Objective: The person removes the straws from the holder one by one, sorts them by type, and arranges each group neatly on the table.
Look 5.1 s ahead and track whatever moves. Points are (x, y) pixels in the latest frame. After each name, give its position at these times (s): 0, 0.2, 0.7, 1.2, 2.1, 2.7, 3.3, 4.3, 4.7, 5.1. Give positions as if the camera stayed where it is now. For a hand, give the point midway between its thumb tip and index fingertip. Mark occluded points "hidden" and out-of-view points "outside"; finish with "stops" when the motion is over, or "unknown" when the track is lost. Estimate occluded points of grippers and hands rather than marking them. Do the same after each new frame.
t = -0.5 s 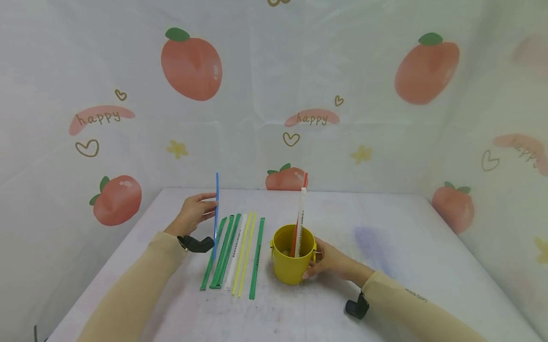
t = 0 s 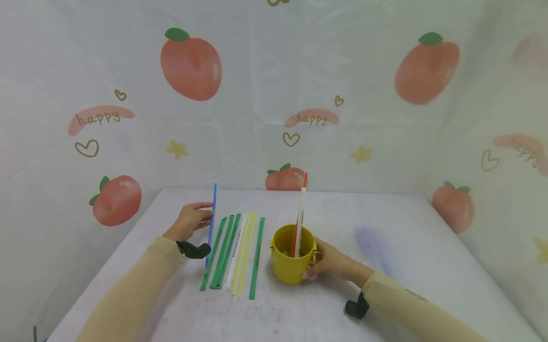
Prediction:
blue straw: (211, 225) (212, 229) (208, 239) (208, 240) (207, 243) stops
left hand: (208, 209) (209, 213) (209, 220) (207, 224) (207, 229) stops

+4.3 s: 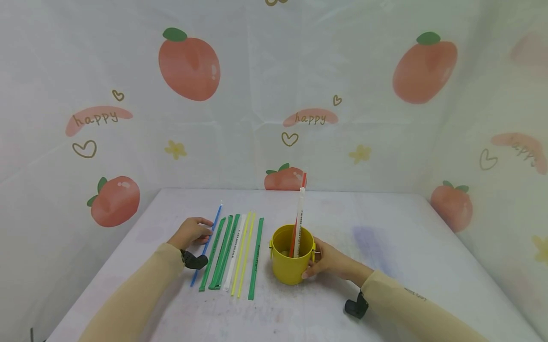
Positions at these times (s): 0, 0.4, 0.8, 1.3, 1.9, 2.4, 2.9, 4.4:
left hand: (207, 231) (207, 231) (208, 231) (208, 231) (208, 228) (216, 213) (243, 201) (294, 207)

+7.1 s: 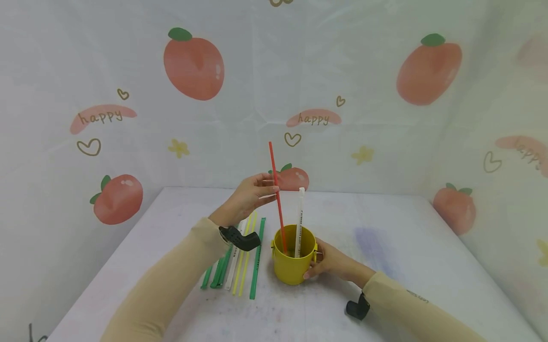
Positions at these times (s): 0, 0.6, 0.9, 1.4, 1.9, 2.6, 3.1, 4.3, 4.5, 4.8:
red straw: (278, 198) (264, 182) (255, 184) (238, 191) (227, 206) (213, 220) (204, 232) (202, 244) stops
left hand: (276, 184) (259, 163) (249, 164) (232, 174) (224, 187) (210, 204) (205, 216) (205, 229) stops

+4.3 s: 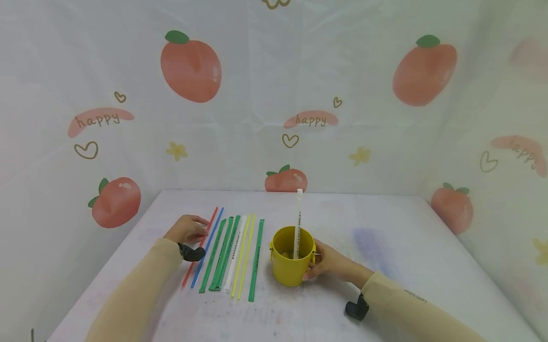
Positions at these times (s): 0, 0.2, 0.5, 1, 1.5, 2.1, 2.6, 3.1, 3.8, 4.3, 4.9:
left hand: (203, 231) (203, 231) (203, 232) (204, 232) (204, 232) (203, 232) (203, 232) (202, 231) (201, 222) (220, 204) (254, 194)

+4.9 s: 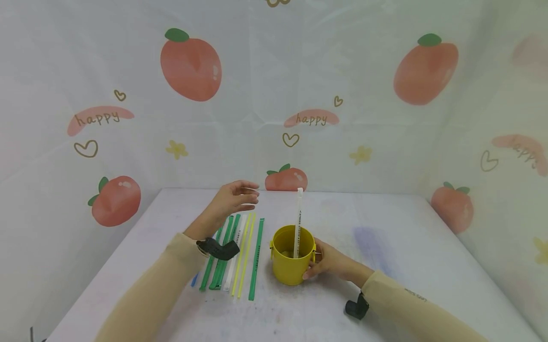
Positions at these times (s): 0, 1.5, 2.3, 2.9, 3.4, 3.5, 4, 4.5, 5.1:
white paper-wrapped straw: (298, 224) (298, 224) (298, 224) (298, 224) (298, 223) (297, 222) (293, 217) (285, 210) (263, 197)
left hand: (254, 193) (296, 211) (297, 215) (299, 217) (298, 214) (297, 213) (291, 205) (278, 186) (255, 170)

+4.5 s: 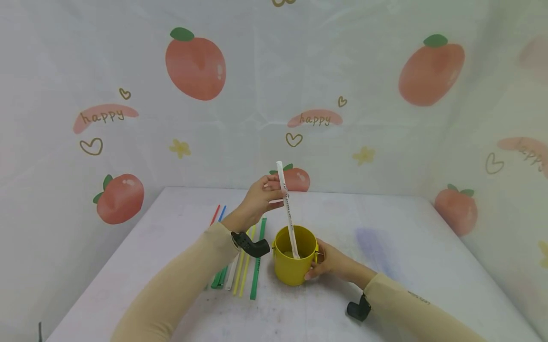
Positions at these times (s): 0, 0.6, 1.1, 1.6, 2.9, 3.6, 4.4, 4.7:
white paper-wrapped straw: (288, 210) (266, 197) (248, 202) (229, 206) (194, 227) (194, 242) stops
left hand: (281, 187) (259, 170) (244, 176) (223, 181) (196, 206) (198, 222) (200, 225) (201, 226)

